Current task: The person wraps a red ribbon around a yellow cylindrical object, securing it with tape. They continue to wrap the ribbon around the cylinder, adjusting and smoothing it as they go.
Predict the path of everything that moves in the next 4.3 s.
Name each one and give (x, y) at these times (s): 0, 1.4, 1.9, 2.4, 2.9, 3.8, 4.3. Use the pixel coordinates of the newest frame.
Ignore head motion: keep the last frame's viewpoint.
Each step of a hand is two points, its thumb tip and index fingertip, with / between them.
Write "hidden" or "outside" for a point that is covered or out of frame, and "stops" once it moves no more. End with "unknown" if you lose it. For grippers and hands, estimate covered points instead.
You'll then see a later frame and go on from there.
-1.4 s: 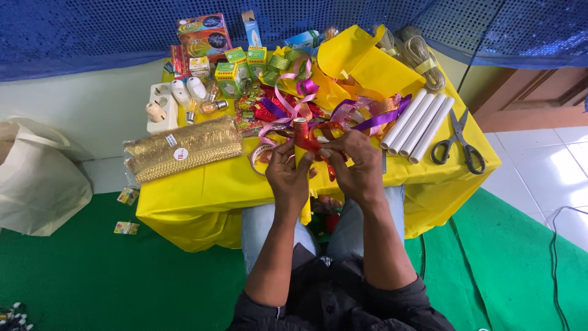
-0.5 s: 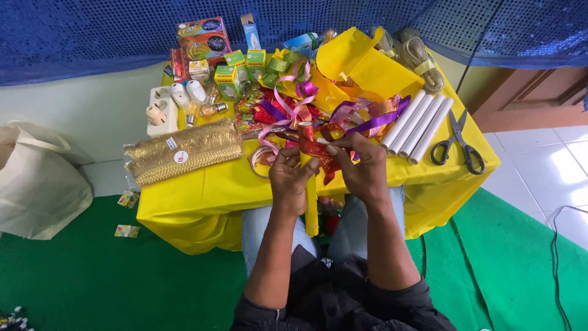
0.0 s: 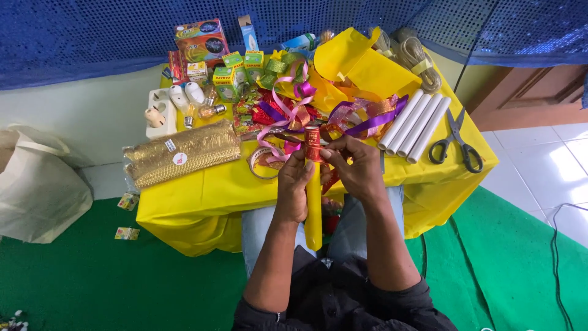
yellow cylindrical tube: (313, 187) (316, 174) (314, 173) (319, 174) (317, 172) (313, 170) (311, 171)
left hand: (312, 163)/(311, 149) (325, 165)/(319, 147) (321, 164)/(312, 146) (321, 167)/(320, 149) (316, 166)/(315, 150) (310, 163)/(312, 147) (304, 160)/(309, 147)

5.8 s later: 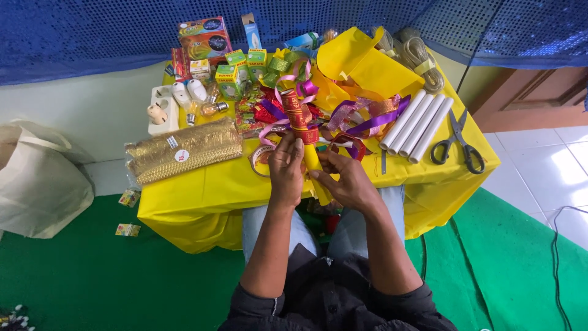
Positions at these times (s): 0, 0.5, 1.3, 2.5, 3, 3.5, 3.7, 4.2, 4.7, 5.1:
yellow cylindrical tube: (308, 149) (306, 148) (302, 147) (302, 151) (309, 159) (299, 155) (297, 153) (308, 159) stops
red ribbon with gold print: (300, 121) (296, 122) (287, 129) (285, 136) (292, 150) (299, 154) stops
left hand: (300, 142)/(303, 129) (302, 147)/(301, 128) (308, 152)/(294, 133) (304, 151)/(292, 131) (317, 165)/(306, 144) (287, 149)/(290, 140) (280, 147)/(282, 140) (295, 159)/(300, 148) stops
right hand: (312, 174)/(309, 158) (312, 175)/(312, 158) (313, 172)/(318, 154) (314, 166)/(317, 145) (320, 157)/(316, 141) (318, 160)/(318, 143) (315, 165)/(314, 147) (330, 157)/(332, 145) (332, 158)/(329, 152) (326, 160)/(318, 152)

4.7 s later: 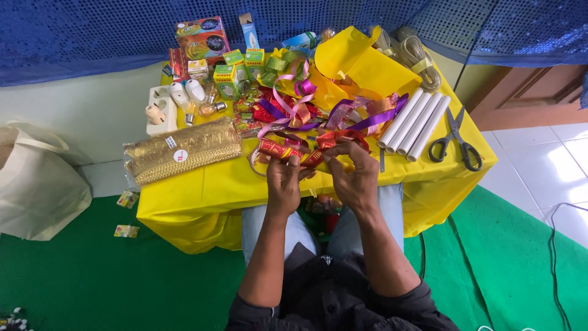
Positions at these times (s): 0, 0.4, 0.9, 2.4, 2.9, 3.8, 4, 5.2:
yellow cylindrical tube: (306, 158) (306, 159) (309, 158) (295, 115) (290, 120) (301, 140) (308, 134) (294, 129)
red ribbon with gold print: (301, 156) (298, 155) (295, 153) (270, 123) (272, 124) (289, 132) (288, 127) (278, 128)
left hand: (294, 157)/(297, 147) (295, 158)/(301, 148) (303, 159)/(302, 145) (285, 122)/(272, 109) (287, 125)/(274, 115) (283, 135)/(284, 122) (281, 128)/(284, 116) (277, 129)/(264, 114)
right hand: (330, 157)/(327, 150) (324, 158)/(317, 150) (315, 167)/(314, 151) (325, 137)/(318, 136) (326, 128)/(322, 130) (325, 122)/(321, 121) (323, 125)/(319, 123) (347, 128)/(356, 107)

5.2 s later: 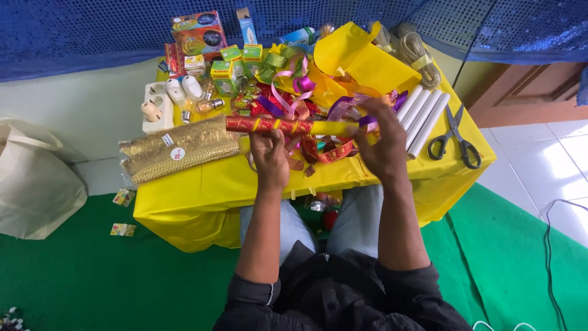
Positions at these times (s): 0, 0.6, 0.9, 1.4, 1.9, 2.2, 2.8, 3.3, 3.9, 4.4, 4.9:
yellow cylindrical tube: (294, 127) (307, 134) (310, 131) (308, 132) (302, 138) (301, 140) (297, 134) (276, 95) (256, 67) (230, 59) (282, 79)
red ribbon with gold print: (277, 126) (290, 126) (294, 122) (293, 122) (283, 131) (282, 131) (281, 129) (260, 96) (251, 70) (222, 63) (266, 80)
left hand: (277, 127)/(264, 112) (306, 140)/(291, 120) (315, 147)/(306, 135) (313, 148)/(308, 139) (300, 141)/(303, 140) (297, 139)/(299, 133) (309, 140)/(300, 135) (274, 100)/(276, 97) (256, 71)/(252, 65) (229, 69)/(226, 62) (282, 84)/(280, 68)
right hand: (348, 126)/(357, 106) (329, 147)/(321, 132) (328, 149)/(323, 133) (327, 148)/(325, 129) (321, 153)/(320, 136) (319, 155)/(317, 139) (323, 149)/(331, 126) (358, 139)/(353, 130) (342, 147)/(337, 142) (326, 160)/(322, 156) (317, 132)/(316, 115)

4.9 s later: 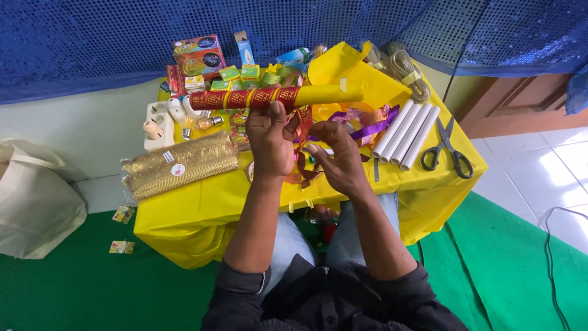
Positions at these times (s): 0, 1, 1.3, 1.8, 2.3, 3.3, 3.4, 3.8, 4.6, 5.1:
yellow cylindrical tube: (277, 97) (278, 127) (280, 137) (277, 133) (286, 147) (277, 147) (278, 149) (279, 149) (275, 142) (282, 142)
red ribbon with gold print: (262, 97) (272, 127) (276, 137) (268, 132) (283, 145) (268, 144) (269, 146) (272, 147) (266, 140) (274, 140)
left hand: (277, 101)/(274, 87) (284, 129)/(284, 123) (290, 140)/(288, 127) (280, 138)/(280, 131) (291, 156)/(295, 146) (270, 150)/(277, 143) (272, 151)/(278, 144) (277, 153)/(283, 143) (270, 142)/(273, 131) (279, 145)/(284, 133)
right hand: (311, 145)/(310, 129) (346, 143)/(337, 127) (359, 142)/(349, 117) (357, 159)/(344, 140) (362, 153)/(352, 123) (330, 161)/(320, 149) (333, 165)/(321, 153) (327, 154)/(320, 149) (315, 158)/(310, 154) (322, 159)/(319, 150)

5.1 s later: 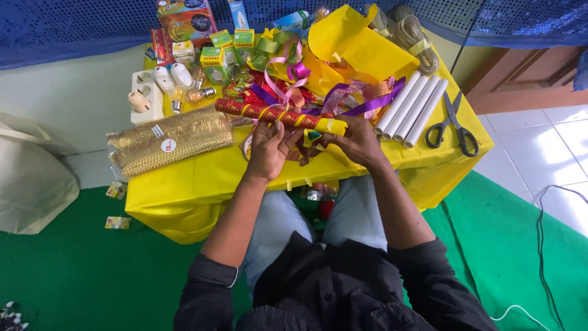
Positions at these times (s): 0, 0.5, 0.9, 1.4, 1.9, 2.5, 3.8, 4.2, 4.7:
yellow cylindrical tube: (281, 117) (272, 118) (270, 120) (270, 123) (275, 136) (273, 139) stops
red ribbon with gold print: (272, 115) (261, 117) (262, 119) (260, 124) (266, 139) (266, 141) stops
left hand: (278, 121)/(283, 107) (269, 122)/(272, 108) (282, 126)/(270, 109) (299, 125)/(273, 112) (303, 130)/(284, 121) (301, 131)/(285, 123) (302, 136)/(285, 123) (304, 139)/(285, 125) (305, 140)/(287, 127)
right hand: (324, 136)/(320, 126) (310, 131)/(309, 130) (311, 127)/(308, 130) (312, 123)/(310, 129) (317, 130)/(314, 135) (344, 130)/(341, 121) (338, 169)/(333, 169) (331, 172)/(329, 170) (330, 170)/(329, 166)

